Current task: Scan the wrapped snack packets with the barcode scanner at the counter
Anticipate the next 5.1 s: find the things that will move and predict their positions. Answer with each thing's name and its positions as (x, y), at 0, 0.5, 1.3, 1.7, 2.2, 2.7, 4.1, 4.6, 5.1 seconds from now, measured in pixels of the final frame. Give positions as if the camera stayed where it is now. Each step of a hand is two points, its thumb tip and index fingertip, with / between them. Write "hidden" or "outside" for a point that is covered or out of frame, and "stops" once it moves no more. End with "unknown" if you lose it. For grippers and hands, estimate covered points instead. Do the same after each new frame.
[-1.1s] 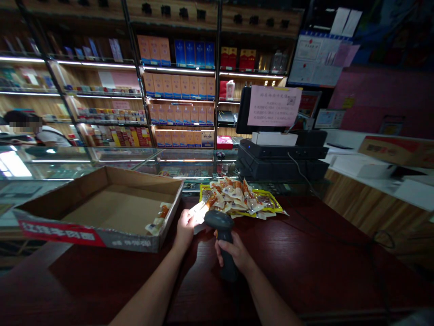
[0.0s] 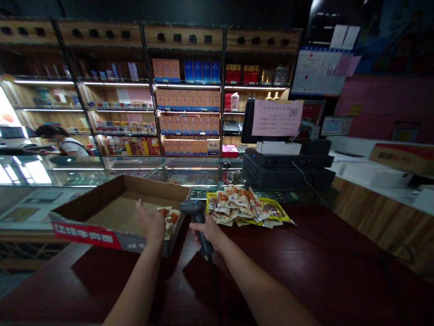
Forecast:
black handheld barcode scanner: (199, 222) (232, 208) (225, 220) (225, 220) (226, 220) (213, 217) (223, 227) (222, 225) (201, 219)
yellow snack packet: (212, 203) (216, 206) (206, 194) (207, 193) (194, 187) (160, 219) stops
white and orange snack packet: hidden hidden hidden hidden (202, 216) (202, 216) (206, 210) (208, 203) (159, 201)
left hand: (159, 208)/(146, 198) (209, 204)/(207, 208) (200, 202)/(198, 205) (202, 203)/(199, 205) (187, 197)/(185, 199) (141, 203)/(134, 194) (196, 211)/(197, 213) (196, 210)/(196, 212) (152, 205)/(143, 201)
right hand: (188, 224)/(194, 221) (226, 213)/(228, 210) (218, 226)/(220, 223) (219, 226)/(221, 222) (219, 226)/(221, 227) (207, 224)/(207, 221) (216, 232)/(218, 230) (214, 231)/(215, 228) (192, 230)/(196, 226)

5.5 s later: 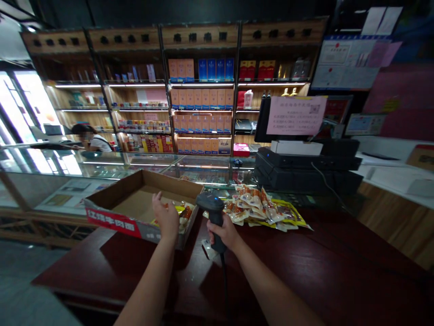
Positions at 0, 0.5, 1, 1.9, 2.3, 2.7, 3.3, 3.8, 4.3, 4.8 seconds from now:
black handheld barcode scanner: (215, 216) (241, 217) (242, 220) (236, 228) (235, 228) (236, 224) (207, 214) (238, 214) (242, 217) (247, 215)
white and orange snack packet: (211, 250) (220, 238) (221, 227) (216, 208) (218, 206) (216, 201) (185, 211) stops
left hand: (172, 200)/(165, 191) (211, 251)/(208, 240) (215, 227)/(210, 223) (212, 212)/(210, 214) (216, 213)/(214, 214) (207, 207)/(205, 209) (166, 202)/(152, 195) (216, 206)/(212, 199) (215, 216)/(211, 210) (218, 209)/(213, 205)
right hand: (206, 224)/(210, 223) (233, 224)/(236, 224) (235, 225)/(237, 226) (229, 233)/(228, 225) (229, 234)/(229, 228) (228, 229)/(227, 224) (199, 223)/(201, 215) (231, 219)/(234, 218) (235, 222)/(237, 217) (240, 221)/(241, 222)

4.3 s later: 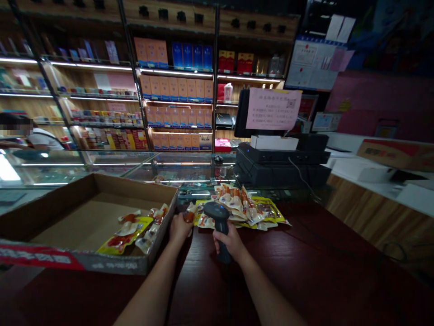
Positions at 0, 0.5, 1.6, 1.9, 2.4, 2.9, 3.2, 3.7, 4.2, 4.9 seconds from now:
black handheld barcode scanner: (220, 224) (225, 223) (217, 224) (194, 222) (198, 223) (228, 225) (224, 226) (221, 228) (225, 225) (223, 228)
white and orange snack packet: (191, 214) (190, 207) (187, 199) (138, 199) (134, 220) stops
yellow snack packet: (203, 217) (203, 217) (203, 217) (203, 217) (203, 217) (203, 217) (201, 212) (199, 212) (185, 204) (190, 212)
left hand: (192, 222)/(187, 216) (193, 215)/(188, 211) (190, 208)/(184, 204) (136, 210)/(126, 200) (159, 210)/(154, 198) (192, 215)/(190, 209) (197, 218)/(195, 214) (197, 216)/(196, 219) (184, 206)/(183, 209) (180, 218)/(181, 218)
right hand: (212, 232)/(215, 225) (216, 231)/(219, 231) (209, 230)/(212, 232) (183, 233)/(185, 221) (189, 233)/(191, 227) (220, 231)/(222, 234) (216, 231)/(219, 232) (213, 234)/(216, 230) (218, 231)/(219, 231) (215, 234)/(217, 232)

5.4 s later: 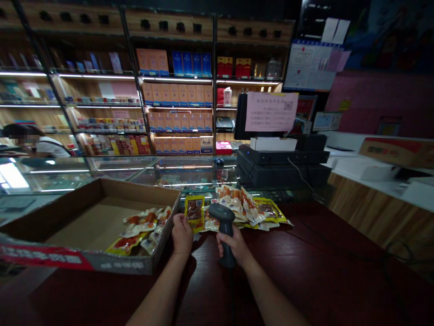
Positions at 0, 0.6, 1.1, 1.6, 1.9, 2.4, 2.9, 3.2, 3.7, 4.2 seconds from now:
black handheld barcode scanner: (225, 227) (200, 224) (196, 227) (234, 223) (230, 224) (230, 223) (220, 236) (217, 238) (216, 239) (205, 229)
yellow snack packet: (194, 212) (147, 205) (130, 225) stops
white and orange snack packet: hidden hidden hidden (213, 222) (211, 225) (197, 208) (193, 213) (196, 213) (196, 214) (173, 197)
left hand: (184, 217)/(186, 218) (133, 203)/(134, 203) (167, 207)/(168, 202) (208, 216)/(201, 221) (206, 221)/(200, 219) (194, 210)/(196, 210) (193, 220)/(190, 224) (194, 220)/(191, 223) (194, 217)/(192, 221) (170, 198)/(172, 202)
right hand: (218, 233)/(220, 233) (190, 232)/(192, 222) (187, 236)/(188, 227) (226, 228)/(228, 229) (222, 229)/(224, 229) (223, 230)/(224, 227) (214, 245)/(215, 238) (211, 252)/(211, 243) (211, 250)/(211, 242) (197, 240)/(201, 233)

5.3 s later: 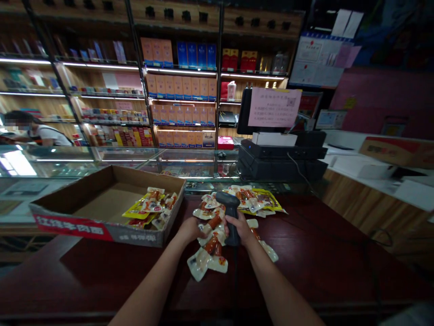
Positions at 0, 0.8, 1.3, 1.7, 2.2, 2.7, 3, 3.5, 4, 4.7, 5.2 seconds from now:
black handheld barcode scanner: (231, 211) (224, 220) (224, 221) (224, 220) (224, 213) (203, 208) (210, 210) (225, 211) (223, 207) (225, 209) (225, 211)
white and orange snack packet: (213, 224) (210, 199) (210, 200) (211, 200) (197, 190) (172, 194) (157, 196) stops
white and orange snack packet: (205, 256) (205, 256) (205, 256) (205, 256) (205, 256) (205, 256) (205, 256) (207, 222) (207, 208) (210, 214) (210, 214)
left hand: (203, 236)/(199, 226) (205, 207)/(204, 204) (207, 212)/(205, 207) (206, 208)/(205, 205) (190, 200)/(189, 197) unknown
right hand: (225, 216)/(226, 218) (217, 228)/(217, 223) (218, 227)/(218, 223) (218, 227)/(218, 222) (216, 217)/(220, 219) (195, 215)/(198, 209) (202, 216)/(206, 215) (216, 216)/(220, 217) (216, 211)/(217, 211) (217, 214)/(216, 209) (218, 215)/(216, 210)

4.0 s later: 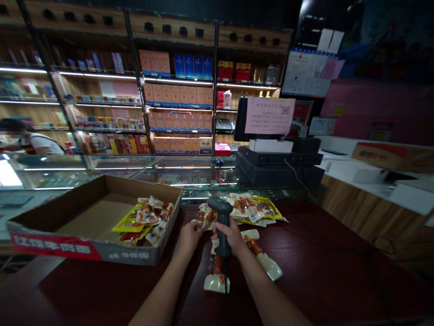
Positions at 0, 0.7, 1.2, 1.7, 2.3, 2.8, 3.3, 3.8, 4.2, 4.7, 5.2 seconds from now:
black handheld barcode scanner: (222, 218) (224, 220) (224, 222) (216, 226) (219, 227) (221, 228) (222, 228) (218, 233) (217, 231) (202, 220) (219, 223)
white and orange snack packet: (205, 218) (208, 225) (209, 225) (204, 227) (207, 228) (207, 230) (203, 216) (203, 213) (203, 213) (155, 205) (160, 216)
left hand: (204, 228)/(203, 227) (209, 223)/(204, 231) (211, 226)/(210, 225) (206, 224)/(205, 225) (208, 225)/(206, 227) (208, 222)/(208, 223) (197, 215)/(198, 214) (193, 214)/(197, 211) (193, 214)/(195, 213) (145, 205)/(142, 200) (198, 230)/(198, 226)
right hand: (215, 223)/(216, 223) (216, 226)/(215, 221) (216, 227)/(214, 222) (209, 233)/(208, 226) (211, 233)/(211, 228) (212, 233)/(212, 226) (215, 235)/(215, 231) (211, 242)/(213, 237) (211, 240)/(211, 234) (194, 230)/(197, 223) (211, 229)/(215, 228)

